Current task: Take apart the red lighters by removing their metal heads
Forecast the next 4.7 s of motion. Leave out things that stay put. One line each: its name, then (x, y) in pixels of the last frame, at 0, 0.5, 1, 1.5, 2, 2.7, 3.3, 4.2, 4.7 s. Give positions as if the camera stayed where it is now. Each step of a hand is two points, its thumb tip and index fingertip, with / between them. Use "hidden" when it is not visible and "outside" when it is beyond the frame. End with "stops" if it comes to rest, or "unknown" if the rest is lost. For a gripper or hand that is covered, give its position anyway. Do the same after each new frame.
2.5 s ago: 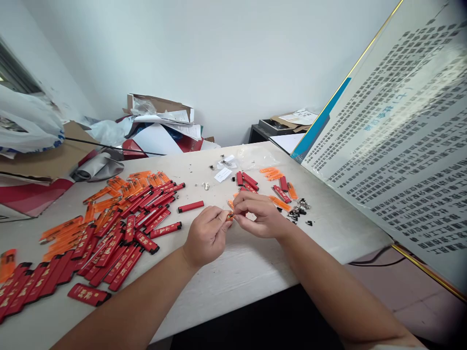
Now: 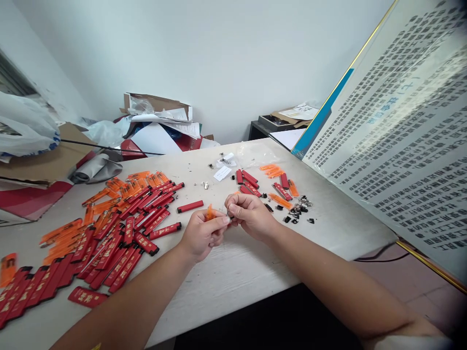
small black igniter with wire: (231, 219) (229, 217) (226, 215) (228, 217) (226, 214) (230, 220) (227, 214) (222, 209) (223, 207)
left hand: (232, 217)/(223, 228) (228, 216)/(222, 223) (224, 214)/(219, 219) (224, 215)/(220, 221) (223, 213)/(219, 220) (228, 218)/(225, 223) (226, 213)/(221, 222) (224, 208)/(221, 216) (223, 208)/(223, 214)
right hand: (228, 205)/(232, 210) (230, 207)/(231, 210) (229, 208)/(230, 213) (232, 208)/(231, 215) (232, 204)/(228, 206) (231, 208)/(233, 211) (229, 198)/(230, 203) (227, 202)/(229, 206) (230, 196)/(228, 196)

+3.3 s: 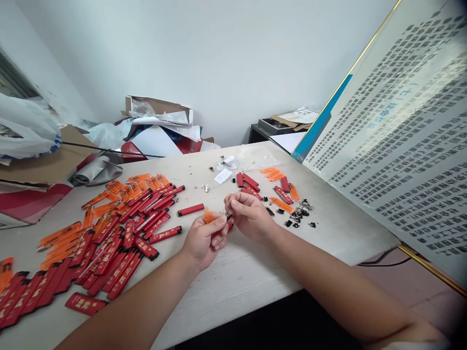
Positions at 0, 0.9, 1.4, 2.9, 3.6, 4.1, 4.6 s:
translucent orange lighter body: (209, 217) (203, 216) (204, 216) (265, 196) stops
left hand: (227, 217)/(222, 226) (225, 212)/(222, 220) (224, 212)/(224, 218) (227, 216)/(225, 213) (228, 214)/(227, 213) (227, 214)/(225, 214) (222, 215)/(223, 212)
right hand: (230, 202)/(231, 207) (228, 206)/(230, 210) (231, 200)/(229, 200) (262, 184)/(266, 187) (231, 209)/(231, 209) (234, 205)/(234, 208) (232, 206)/(237, 212)

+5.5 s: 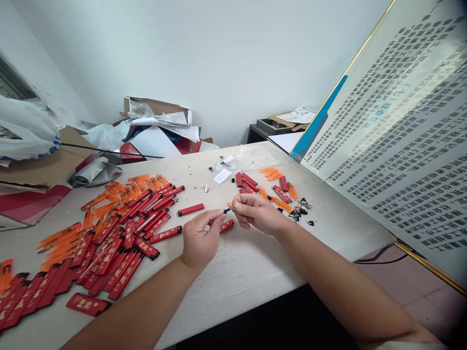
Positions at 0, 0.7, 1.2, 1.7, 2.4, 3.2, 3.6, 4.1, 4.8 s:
small black igniter with wire: (226, 211) (237, 200) (244, 195) (232, 208) (229, 210) (231, 211) stops
red lighter with black top: (227, 227) (221, 227) (218, 213) (224, 215) (224, 215) (227, 216) (228, 217) (227, 216) (230, 219)
left hand: (223, 215)/(225, 212) (231, 222)/(227, 210) (223, 216)/(224, 205) (233, 216)/(233, 212) (236, 218)/(237, 214) (236, 222)/(237, 214) (237, 222)/(238, 218) (237, 223)/(238, 216) (236, 224)/(239, 220)
right hand: (236, 202)/(242, 211) (238, 197)/(240, 199) (245, 193)/(247, 192) (236, 209)/(236, 211) (237, 213)/(232, 214) (238, 215)/(235, 218) (239, 216)/(234, 219) (238, 218)/(235, 220) (239, 217)/(234, 214)

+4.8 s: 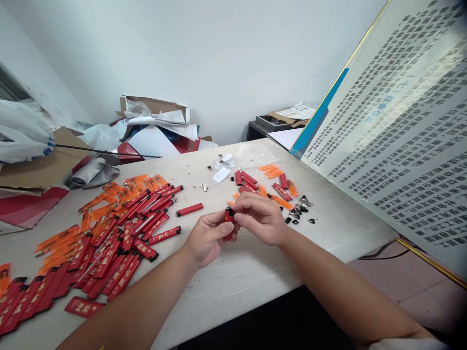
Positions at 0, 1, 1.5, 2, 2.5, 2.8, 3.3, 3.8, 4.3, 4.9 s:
red lighter with black top: (229, 219) (226, 217) (226, 214) (229, 219) (232, 221) (232, 222) (230, 221) (227, 219) (220, 217) (208, 218)
left hand: (235, 224)/(238, 220) (234, 221)/(235, 214) (233, 220)/(234, 216) (235, 223)/(236, 219) (236, 226)/(240, 223) (239, 229)/(241, 227) (239, 227)/(241, 219) (235, 225)/(238, 211) (232, 220)/(230, 212) (229, 215)/(228, 214)
right hand: (238, 217)/(233, 214) (235, 212)/(236, 218) (236, 217)/(232, 219) (240, 215)/(233, 216) (244, 214)/(238, 215) (239, 216)/(240, 219) (242, 216)/(243, 222) (240, 216)/(242, 219) (248, 199)/(249, 203) (232, 210)/(234, 213)

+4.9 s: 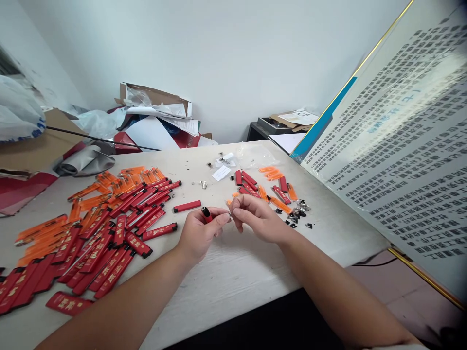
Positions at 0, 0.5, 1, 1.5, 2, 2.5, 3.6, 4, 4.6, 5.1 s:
red lighter with black top: (207, 216) (212, 218) (213, 220) (214, 224) (215, 223) (216, 231) (211, 227) (208, 225) (213, 229) (214, 229)
left hand: (230, 215)/(228, 213) (232, 216)/(233, 214) (232, 219)/(233, 221) (232, 220)/(236, 224) (230, 218)/(233, 223) (224, 220)/(234, 220) (222, 214)/(229, 213) (222, 215)/(222, 209) (226, 219)/(226, 222) (227, 219)/(231, 215)
right hand: (233, 210)/(235, 213) (233, 210)/(237, 217) (236, 217)/(237, 221) (236, 219)/(240, 222) (235, 218)/(240, 222) (233, 213)/(240, 220) (233, 210)/(230, 211) (229, 214)/(227, 211) (229, 215)/(229, 215) (230, 210)/(231, 213)

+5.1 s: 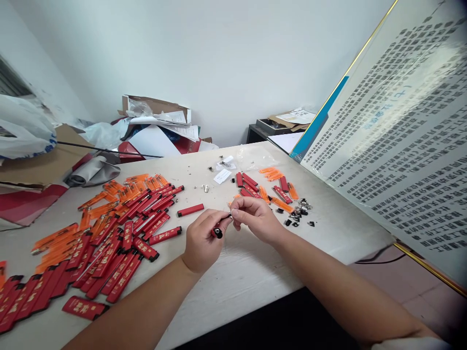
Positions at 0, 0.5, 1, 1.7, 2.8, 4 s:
small black igniter with wire: (228, 216) (228, 215) (231, 216) (227, 215) (239, 221) (237, 228)
left hand: (229, 220)/(233, 216) (229, 218)/(232, 219) (228, 220)/(233, 220) (226, 220)/(229, 217) (238, 231)/(236, 225) (234, 228)/(236, 224)
right hand: (231, 211)/(233, 215) (232, 211)/(234, 216) (232, 212)/(237, 215) (233, 215)/(229, 213) (245, 218)/(245, 221) (244, 232)/(243, 235)

